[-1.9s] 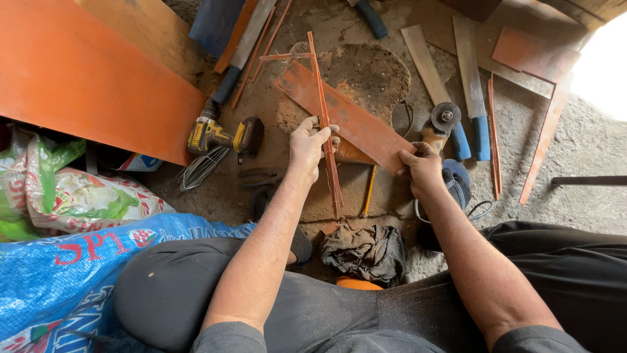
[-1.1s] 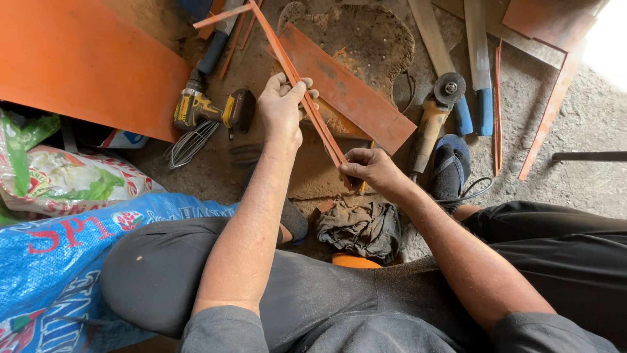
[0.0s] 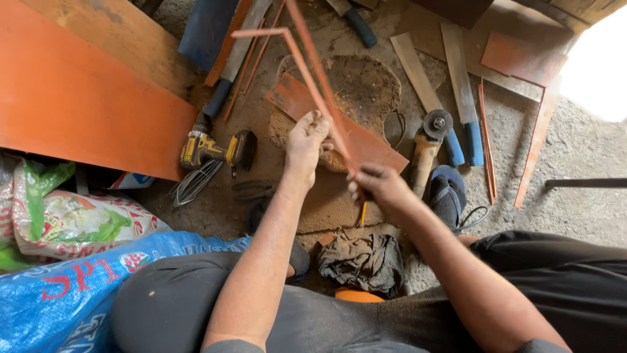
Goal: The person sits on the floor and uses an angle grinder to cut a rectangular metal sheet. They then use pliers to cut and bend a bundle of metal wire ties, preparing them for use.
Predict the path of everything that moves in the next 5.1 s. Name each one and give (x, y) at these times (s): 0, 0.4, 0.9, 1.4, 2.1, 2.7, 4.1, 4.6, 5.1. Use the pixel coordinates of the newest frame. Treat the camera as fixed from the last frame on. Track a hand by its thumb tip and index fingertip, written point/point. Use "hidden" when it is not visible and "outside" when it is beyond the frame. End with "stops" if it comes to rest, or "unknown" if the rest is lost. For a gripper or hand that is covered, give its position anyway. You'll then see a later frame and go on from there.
bundle of thin orange strips: (319, 83) outside outside outside outside outside outside outside hidden
rectangular orange sheet: (337, 126) (337, 126) (337, 126) (337, 126) (333, 113) (316, 105) (308, 111) (292, 93) (293, 101)
angle grinder: (426, 150) (426, 150) (426, 150) (426, 150) (426, 150) (427, 137) (541, 94) (428, 164) (399, 163)
left hand: (324, 122)/(325, 116) (324, 122)/(325, 117) (308, 136)/(310, 133) (316, 128)/(314, 123) (342, 147)/(336, 148) (339, 139)/(342, 137) (320, 123)/(317, 118) (301, 105)/(304, 102) (314, 127)/(317, 122)
right hand: (357, 173)/(348, 177) (401, 38)/(396, 41) (382, 48)/(384, 48) (419, 48)/(419, 48) (399, 155)/(397, 152) (417, 143)/(412, 143) (529, 106)/(527, 79) (466, 143)/(421, 138) (412, 147)/(392, 157)

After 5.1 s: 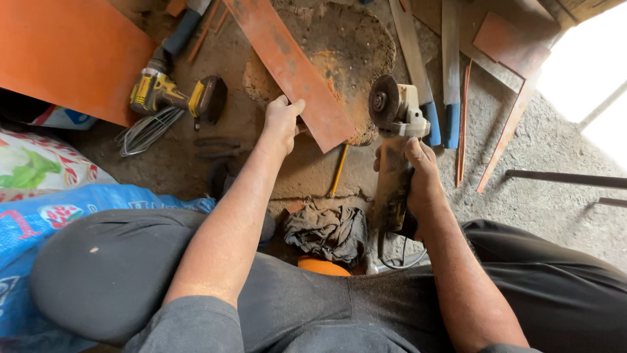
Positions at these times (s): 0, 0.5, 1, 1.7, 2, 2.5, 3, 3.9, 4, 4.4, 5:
rectangular orange sheet: (287, 64) (293, 71) (293, 71) (309, 89) (312, 94) (317, 97) (317, 100) (318, 106) stops
angle grinder: (396, 155) (385, 144) (386, 138) (379, 171) (378, 172) (377, 173) (375, 173) (373, 172) (373, 171) (371, 168) (370, 165)
left hand: (303, 99)/(306, 94) (340, 139)/(336, 133) (405, 198)/(373, 150) (321, 114)/(321, 122) (317, 110)/(315, 121) (318, 109)/(318, 119) (316, 111)/(317, 120) stops
right hand: (414, 140)/(386, 146) (407, 132)/(382, 128) (410, 121)/(384, 131) (390, 151)/(374, 159) (386, 153)/(372, 160) (382, 155)/(371, 161) (379, 156)/(371, 161) (376, 155)/(370, 159) (376, 154)/(369, 159) (375, 151)/(367, 156) (372, 146)/(367, 153)

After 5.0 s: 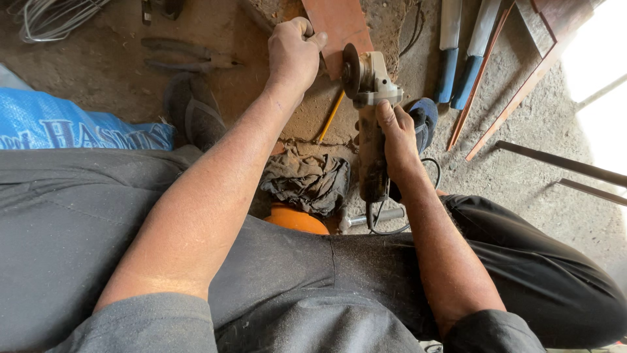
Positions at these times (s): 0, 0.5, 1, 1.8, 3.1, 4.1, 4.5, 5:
rectangular orange sheet: (334, 20) (331, 18) (331, 16) (350, 3) (400, 14) (397, 24) stops
angle grinder: (373, 126) (373, 121) (372, 118) (405, 107) (369, 127) (364, 124) (362, 119) (362, 115)
left hand: (323, 34)/(316, 47) (322, 35)/(315, 48) (322, 34)/(315, 47) (297, 14)/outside (301, 7)/(293, 34) (302, 14)/(292, 40) (302, 17)/(292, 42) (301, 19)/(296, 42)
right hand: (384, 101)/(369, 108) (384, 96)/(367, 105) (384, 90)/(367, 102) (444, 83)/(403, 88) (383, 102)/(360, 111) (375, 99)/(358, 109) (373, 93)/(356, 104) (372, 87)/(357, 101)

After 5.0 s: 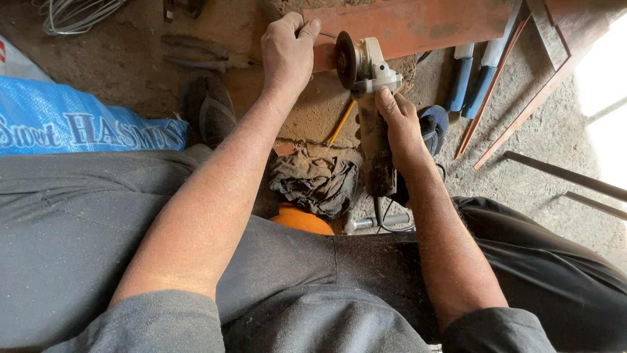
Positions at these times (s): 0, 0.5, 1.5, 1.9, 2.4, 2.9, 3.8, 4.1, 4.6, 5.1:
rectangular orange sheet: (408, 25) (410, 24) (397, 34) (387, 55) (402, 31) (393, 18) (397, 6) (390, 27) outside outside
angle grinder: (374, 116) (375, 114) (425, 105) (428, 125) (477, 104) (417, 129) (409, 106) (405, 106) (405, 104) (419, 108)
small orange corner offcut: hidden hidden hidden hidden hidden hidden (321, 108) (332, 127) (362, 97) (389, 99)
left hand: (314, 20)/(308, 43) (316, 18)/(309, 42) (320, 22)/(297, 12) (316, 34)/(293, 21) (311, 22)/(311, 16) (298, 21)/(286, 22) (333, 69)/(317, 41) (335, 81)/(336, 79) (346, 50)/(347, 42) (366, 58)/(364, 45)
right hand: (385, 88)/(369, 101) (383, 88)/(368, 100) (448, 85)/(429, 73) (479, 104)/(430, 94) (495, 107)/(473, 92) (427, 115)/(421, 116) (406, 98)/(408, 104) (396, 102)/(407, 109) (382, 110)/(402, 117) (466, 69)/(451, 74)

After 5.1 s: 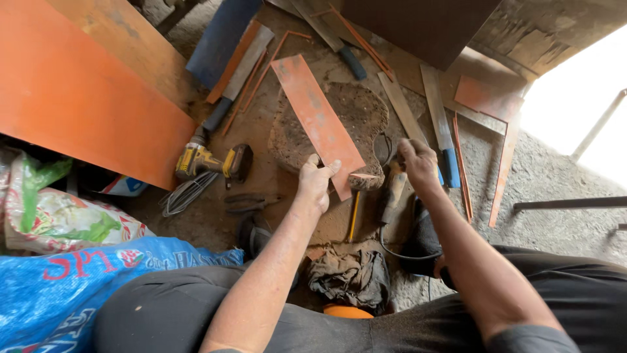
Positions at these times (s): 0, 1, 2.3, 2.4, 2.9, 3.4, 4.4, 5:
rectangular orange sheet: (318, 120) (364, 70) (310, 110) (315, 103) (402, 39) (367, 42) (351, 30) (351, 30)
small orange corner offcut: (363, 177) (379, 197) hidden hidden hidden hidden hidden hidden
left hand: (338, 161)/(334, 155) (343, 176)/(336, 174) (328, 163)/(329, 167) (329, 161)/(333, 164) (331, 171)/(328, 170) (325, 171)/(324, 173) (331, 174)/(328, 176) (323, 143)/(347, 138)
right hand: (403, 143)/(399, 148) (375, 198)/(371, 201) (346, 196)/(339, 190) (357, 187)/(351, 179) (442, 100)/(438, 97) (400, 78)/(397, 78) (404, 70)/(403, 75) (340, 121)/(330, 115)

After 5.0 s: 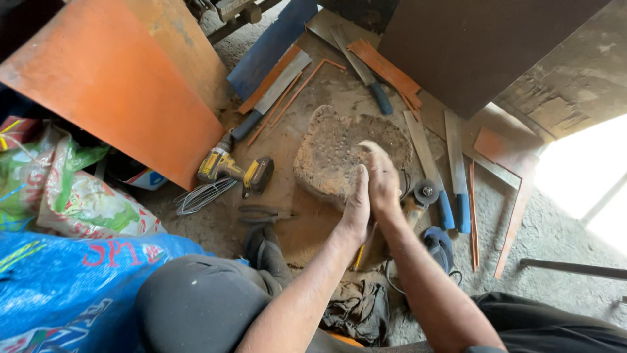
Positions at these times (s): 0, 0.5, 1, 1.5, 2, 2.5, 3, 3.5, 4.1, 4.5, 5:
angle grinder: (414, 211) (414, 211) (414, 211) (414, 211) (409, 218) (409, 215) (406, 213) (405, 217) (412, 209) (417, 209) (425, 201)
left hand: (357, 169)/(375, 168) (313, 157)/(340, 148) (352, 173)/(374, 167) (369, 183)/(391, 188) (359, 179)/(375, 188) (352, 176)/(368, 184) (362, 200)/(373, 208) (361, 202)/(372, 209) (361, 198)/(369, 205) stops
right hand: (378, 152)/(366, 145) (391, 168)/(394, 144) (399, 178)/(402, 167) (410, 182)/(413, 178) (400, 231)/(407, 228) (393, 234)/(409, 231) (385, 233)/(403, 233) (383, 234)/(403, 233) (405, 228)/(418, 223) (411, 229)/(421, 223) (416, 223)/(429, 216)

